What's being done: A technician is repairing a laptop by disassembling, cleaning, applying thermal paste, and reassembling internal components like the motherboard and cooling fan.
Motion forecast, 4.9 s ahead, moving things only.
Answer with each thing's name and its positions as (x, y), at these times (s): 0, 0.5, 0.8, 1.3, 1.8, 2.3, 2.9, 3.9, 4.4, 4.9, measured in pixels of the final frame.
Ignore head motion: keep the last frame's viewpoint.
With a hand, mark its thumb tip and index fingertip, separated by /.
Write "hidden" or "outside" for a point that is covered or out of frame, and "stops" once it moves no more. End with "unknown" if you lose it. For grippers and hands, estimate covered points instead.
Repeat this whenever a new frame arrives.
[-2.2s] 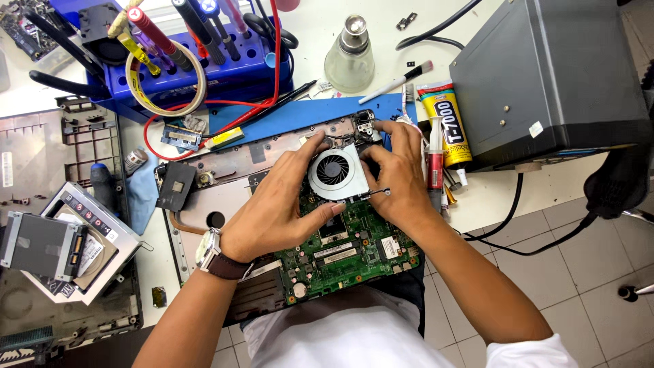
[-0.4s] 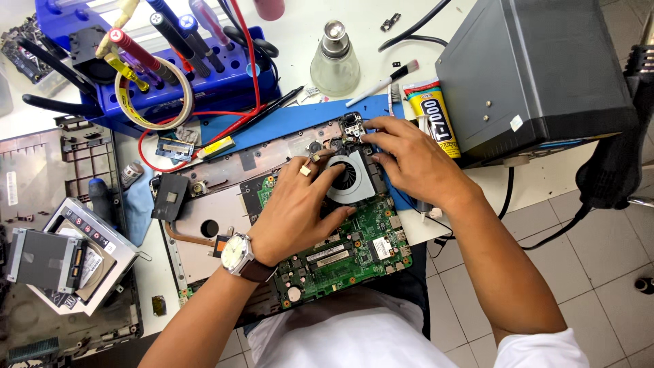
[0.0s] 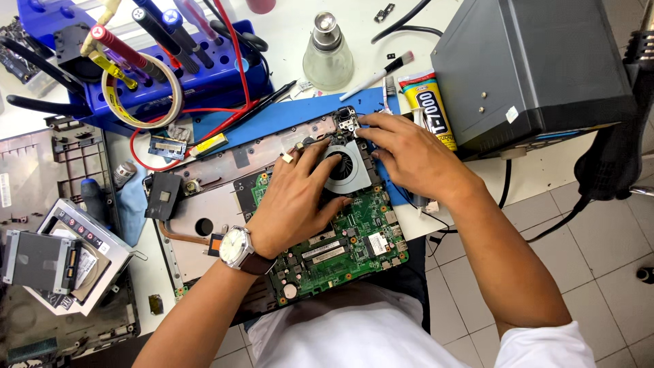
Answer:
laptop cooling fan: (345, 169) (347, 169) (343, 169) (339, 169) (333, 157) (319, 164) (218, 155) (224, 157) stops
heatsink with copper heat pipe: (161, 219) (161, 219) (161, 219) (161, 219) (161, 219) (168, 216) (203, 240) (283, 180) (347, 183) (366, 175)
left hand: (343, 202)/(340, 159) (346, 202)/(338, 159) (342, 202)/(335, 158) (332, 201)/(333, 149) (326, 196)/(323, 136) (186, 209)/(154, 194) (173, 205)/(132, 180) (277, 152)/(237, 113) (311, 160)/(300, 118) (329, 223)/(325, 193)
right hand: (374, 150)/(358, 135) (373, 151)/(358, 134) (373, 151)/(357, 135) (365, 155)/(353, 125) (339, 209)/(333, 130) (319, 204)/(309, 129) (228, 187)/(214, 142) (297, 213)/(275, 191) (341, 209)/(339, 201) (346, 202)/(342, 195)

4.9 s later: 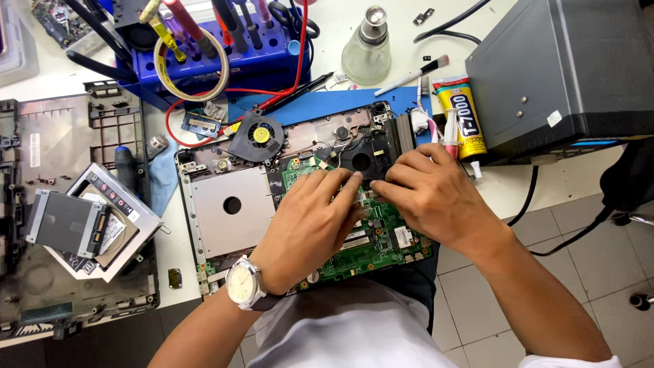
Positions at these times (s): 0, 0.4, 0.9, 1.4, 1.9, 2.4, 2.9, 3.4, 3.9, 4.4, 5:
heatsink with copper heat pipe: (401, 164) (393, 164) (385, 182) (401, 185) (404, 182) (404, 181) (406, 181) (402, 182) (401, 184) stops
left hand: (361, 206)/(359, 176) (362, 206)/(350, 195) (342, 217)/(338, 197) (357, 221)/(351, 204) (358, 217)/(356, 200) (360, 216)/(357, 199) (369, 220)/(362, 202) (361, 217)/(355, 197) (335, 225)/(351, 195) (316, 218)/(342, 193) (314, 216)/(340, 199)
right hand: (377, 188)/(375, 181) (376, 194)/(375, 176) (402, 166)/(401, 148) (422, 152)/(406, 141) (428, 142)/(403, 133) (401, 153)/(399, 125) (403, 156)/(403, 123) (396, 156)/(396, 131) (393, 156)/(394, 133) (390, 158)/(394, 133) (388, 160)/(392, 134)

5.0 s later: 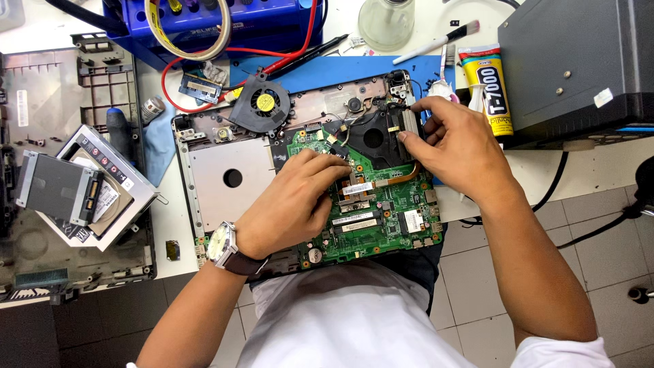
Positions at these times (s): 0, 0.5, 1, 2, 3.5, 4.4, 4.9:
left hand: (322, 195)/(350, 179) (325, 194)/(347, 190) (345, 206)/(353, 177) (340, 208)/(351, 148) (337, 205)/(331, 207) stops
right hand: (405, 139)/(412, 111) (405, 139)/(411, 111) (404, 134)/(411, 111) (404, 131)/(411, 112) (402, 131)/(418, 105) (374, 197)/(378, 201) (371, 195)/(381, 201)

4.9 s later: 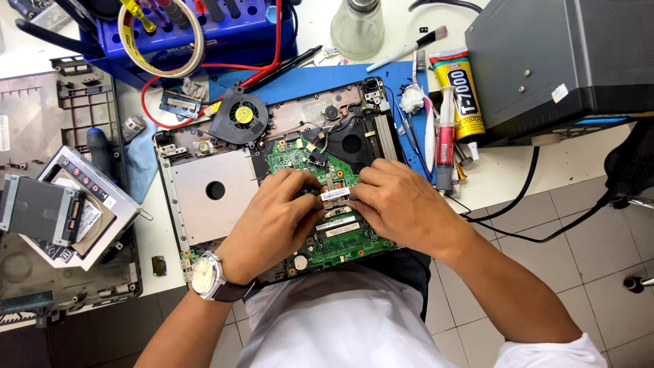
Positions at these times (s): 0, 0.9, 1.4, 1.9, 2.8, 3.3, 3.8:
heatsink with copper heat pipe: (387, 160) (381, 162) (376, 161) (374, 162) (285, 226) stops
left hand: (317, 210)/(316, 212) (319, 208)/(310, 208) (318, 208)/(308, 211) (322, 206)/(308, 209) (204, 245)/(180, 219) (112, 225)/(96, 212) (104, 232)/(87, 208)
right hand: (352, 200)/(362, 205) (355, 200)/(356, 196) (349, 205)/(353, 196) (352, 205)/(349, 195) (171, 185)/(165, 170) (125, 162)/(99, 151) (103, 153)/(101, 130)

